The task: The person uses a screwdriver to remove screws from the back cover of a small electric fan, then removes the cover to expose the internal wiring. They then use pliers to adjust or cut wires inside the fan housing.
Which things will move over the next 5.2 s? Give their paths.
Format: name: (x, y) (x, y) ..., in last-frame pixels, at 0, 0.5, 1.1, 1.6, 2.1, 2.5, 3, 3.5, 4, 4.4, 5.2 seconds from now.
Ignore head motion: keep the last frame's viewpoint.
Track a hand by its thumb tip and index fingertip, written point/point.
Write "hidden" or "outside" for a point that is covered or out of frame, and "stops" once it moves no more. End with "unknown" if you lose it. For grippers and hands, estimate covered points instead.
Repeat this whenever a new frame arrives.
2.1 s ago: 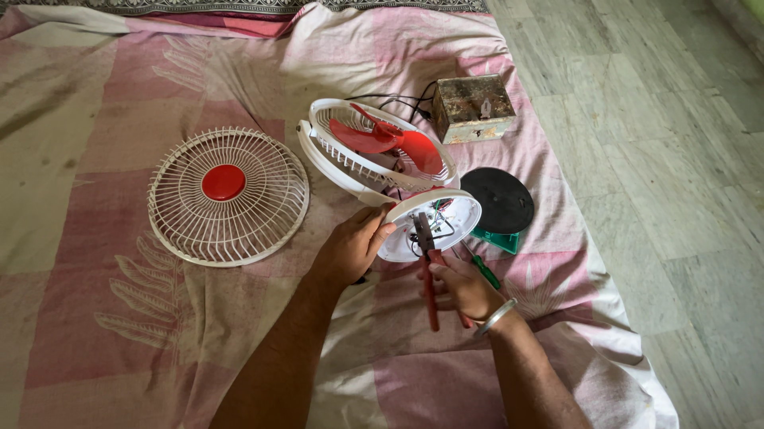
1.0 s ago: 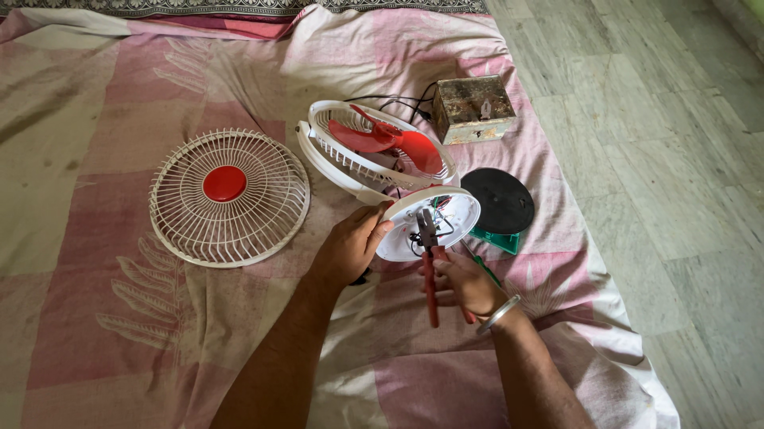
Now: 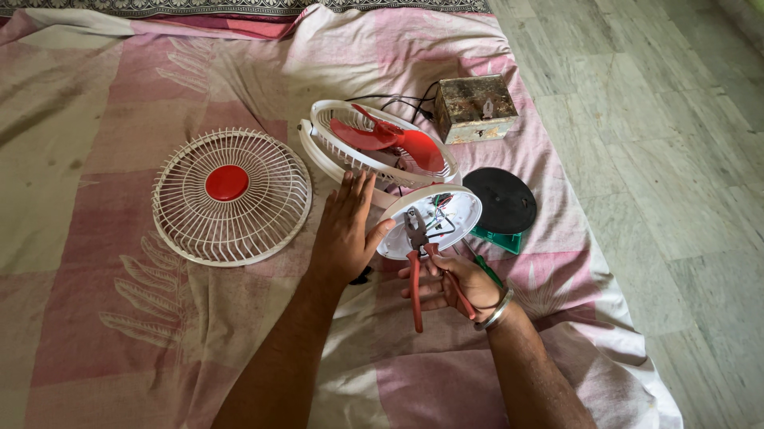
left hand: (392, 221)/(369, 175) (393, 222)/(369, 174) (394, 221)/(371, 173) (392, 217)/(368, 171) (392, 212)/(386, 205) (387, 208)/(383, 199) (351, 188)/(385, 191) (344, 193)/(389, 193) (341, 193)/(393, 204) (342, 194)/(395, 219) (343, 195)/(396, 218)
right hand: (438, 253)/(411, 260) (431, 269)/(437, 266) (433, 257)/(411, 257) (427, 263)/(437, 255) (436, 260)/(419, 261) (436, 264)/(419, 256) (443, 257)/(434, 272) (443, 257)/(423, 262) (437, 263)/(416, 262) (438, 257)/(417, 259) (439, 257)/(421, 261)

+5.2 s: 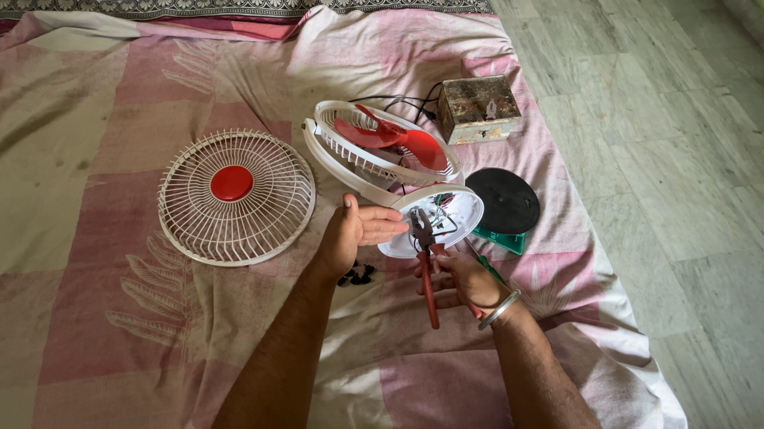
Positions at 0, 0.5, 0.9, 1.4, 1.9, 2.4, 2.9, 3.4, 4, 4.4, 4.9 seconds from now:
red-handled pliers: (430, 254) (438, 251) (428, 256) (428, 254) (428, 258) (443, 253) (446, 252) (446, 252) (444, 251) (448, 251) (441, 251)
right hand: (440, 255)/(421, 259) (436, 264)/(449, 246) (436, 258)/(420, 261) (435, 255)/(420, 260) (435, 263)/(421, 271) (450, 256)/(438, 261) (458, 253)/(445, 262) (460, 247)/(455, 263) (452, 252)/(439, 259) (449, 264)/(446, 270) (455, 246)/(442, 261)

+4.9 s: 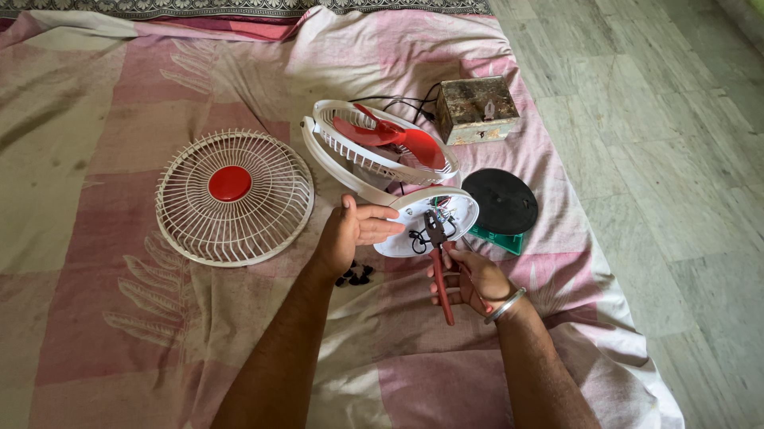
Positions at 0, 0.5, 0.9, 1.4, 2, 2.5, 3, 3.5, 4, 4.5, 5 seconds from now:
right hand: (454, 247)/(442, 262) (447, 249)/(432, 259) (441, 253)/(430, 259) (447, 246)/(426, 259) (446, 252)/(430, 263) (447, 246)/(428, 258) (446, 250)/(430, 263) (447, 249)/(432, 263) (447, 252)/(432, 265) (445, 249)/(429, 260) (441, 256)/(435, 267)

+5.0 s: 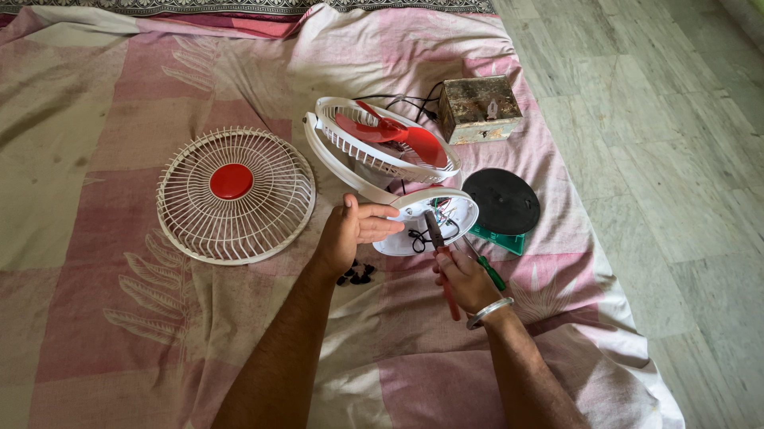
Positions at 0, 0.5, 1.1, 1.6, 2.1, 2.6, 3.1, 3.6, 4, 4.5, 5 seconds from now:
red-handled pliers: (442, 251) (438, 253) (438, 253) (441, 253) (445, 252) (441, 253) (438, 252) (444, 253) (440, 253) (438, 256) (422, 294)
right hand: (442, 254)/(436, 265) (448, 248)/(431, 259) (450, 247)/(431, 260) (443, 250)/(430, 258) (440, 259)/(446, 265) (450, 246)/(434, 262) (449, 249)/(433, 261) (442, 256)/(440, 266) (447, 247)/(432, 261) (441, 257)/(431, 266) (418, 301)/(425, 298)

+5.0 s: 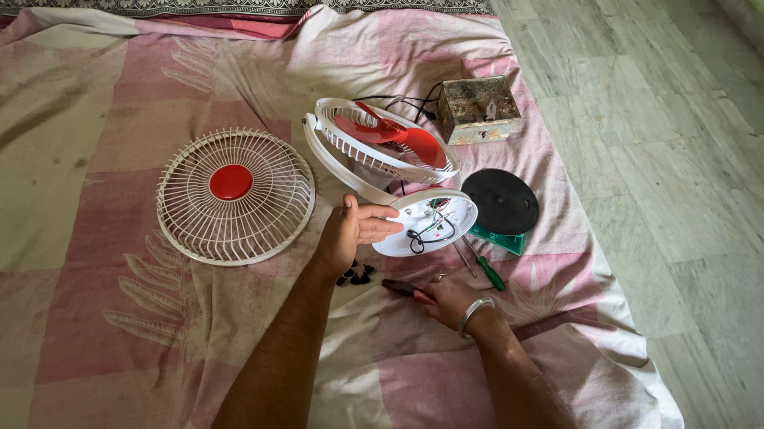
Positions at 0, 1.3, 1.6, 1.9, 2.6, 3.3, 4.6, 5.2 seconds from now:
red-handled pliers: (421, 294) (417, 296) (417, 296) (417, 296) (414, 295) (414, 302) (422, 258) (423, 256)
right hand: (417, 302)/(425, 299) (409, 268)/(413, 258) (401, 270)/(407, 259) (400, 272)/(408, 261) (419, 316)/(417, 282) (418, 308)/(414, 318) (436, 260)/(417, 275) (434, 258)/(419, 262)

